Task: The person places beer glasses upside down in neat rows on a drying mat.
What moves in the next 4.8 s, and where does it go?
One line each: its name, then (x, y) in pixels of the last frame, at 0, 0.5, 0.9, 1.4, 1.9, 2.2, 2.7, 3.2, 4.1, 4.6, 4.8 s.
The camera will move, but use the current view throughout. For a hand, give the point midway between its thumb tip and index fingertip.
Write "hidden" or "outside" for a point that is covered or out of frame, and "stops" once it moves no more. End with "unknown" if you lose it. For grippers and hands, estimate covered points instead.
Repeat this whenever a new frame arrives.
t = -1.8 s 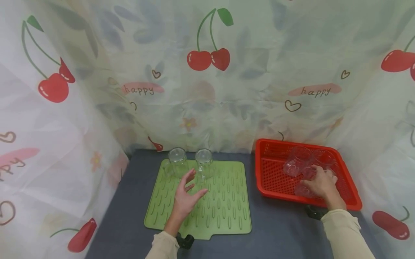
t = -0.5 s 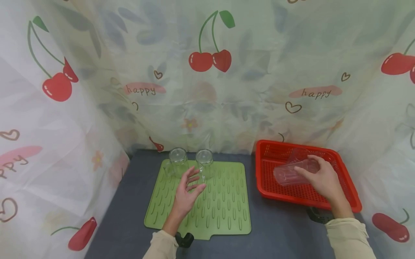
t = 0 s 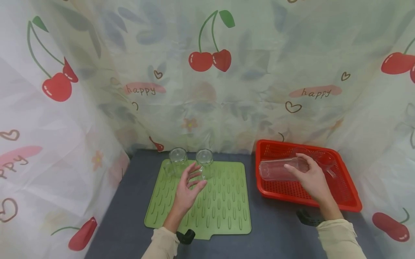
clear glass beer mug: (282, 170) (270, 168) (263, 169) (253, 171) (244, 174) (239, 176) (231, 179) (228, 180) stops
left hand: (201, 170) (202, 168) (203, 168) (207, 170) (214, 172) (220, 176) (221, 177) (220, 178) (224, 181) stops
right hand: (288, 158) (278, 157) (271, 158) (264, 159) (255, 161) (250, 162) (244, 164) (242, 165) (240, 169) stops

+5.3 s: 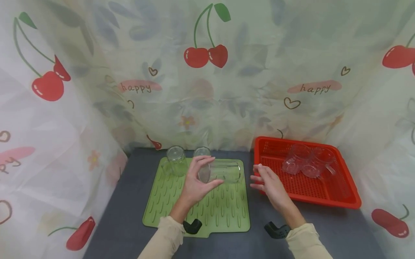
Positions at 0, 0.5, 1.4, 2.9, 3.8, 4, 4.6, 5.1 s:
clear glass beer mug: (220, 172) (220, 168) (225, 161) (230, 160) stops
left hand: (218, 169) (222, 163) (233, 153) (240, 152) (240, 153) (239, 153) (237, 152) (237, 148)
right hand: (253, 164) (269, 158) (281, 154) (283, 158) (284, 160) (287, 158) (294, 151) (292, 150)

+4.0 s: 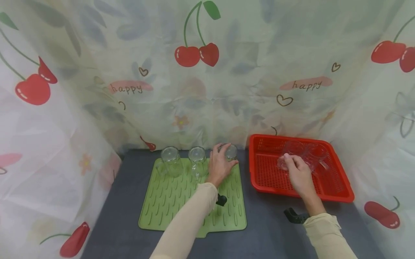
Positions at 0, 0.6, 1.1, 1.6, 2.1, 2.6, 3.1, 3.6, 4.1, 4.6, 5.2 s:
clear glass beer mug: (290, 155) (290, 155) (290, 155) (290, 155) (290, 155) (290, 155) (290, 155) (285, 159) (280, 161) (279, 160) (275, 156)
left hand: (234, 152) (232, 151) (231, 147) (229, 151) (221, 161) (213, 165) (205, 167) (200, 168) (199, 169) (197, 170) (196, 171)
right hand: (281, 156) (288, 148) (285, 147) (282, 145) (283, 143) (284, 145) (286, 148) (285, 150) (278, 151) (279, 151) (280, 145)

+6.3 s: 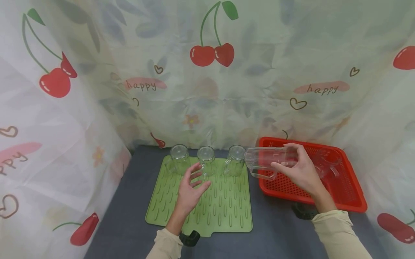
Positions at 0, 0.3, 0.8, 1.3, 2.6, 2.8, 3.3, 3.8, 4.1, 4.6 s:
clear glass beer mug: (270, 159) (262, 162) (249, 168) (236, 176) (225, 182) (224, 182) (220, 184) (214, 184) (207, 183) (197, 183)
left hand: (206, 170) (207, 169) (210, 168) (215, 170) (218, 178) (218, 179) (215, 176) (211, 177) (208, 178) (200, 175)
right hand: (276, 153) (270, 158) (259, 165) (247, 172) (235, 178) (234, 180) (230, 183) (233, 181) (240, 178) (252, 173)

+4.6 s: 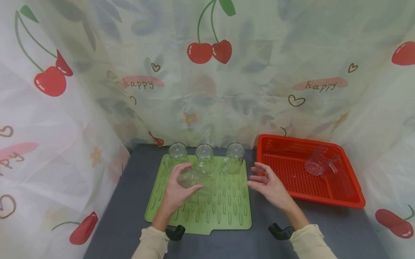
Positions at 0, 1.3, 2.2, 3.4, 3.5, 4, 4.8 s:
clear glass beer mug: (196, 181) (188, 183) stops
left hand: (198, 173) (195, 176) (196, 175) (200, 171) (201, 173) (210, 180) (217, 187)
right hand: (250, 171) (261, 168) (273, 162) (296, 150) (300, 149) (312, 147) (320, 151)

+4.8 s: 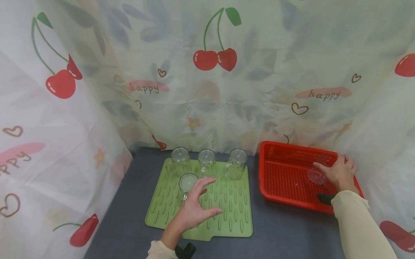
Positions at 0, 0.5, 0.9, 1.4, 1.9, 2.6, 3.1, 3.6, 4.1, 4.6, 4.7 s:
clear glass beer mug: (323, 170) (321, 170) (314, 172) (313, 172) (308, 168) (302, 157) (293, 158) (278, 165) (269, 169) (255, 173) (251, 175)
left hand: (219, 191) (219, 193) (219, 192) (218, 192) (217, 192) (217, 191) (216, 189) (217, 189) (217, 188) (218, 183) (219, 182)
right hand: (323, 158) (319, 158) (312, 159) (310, 162) (311, 158) (309, 150) (303, 151) (291, 159) (280, 164) (268, 167) (265, 169)

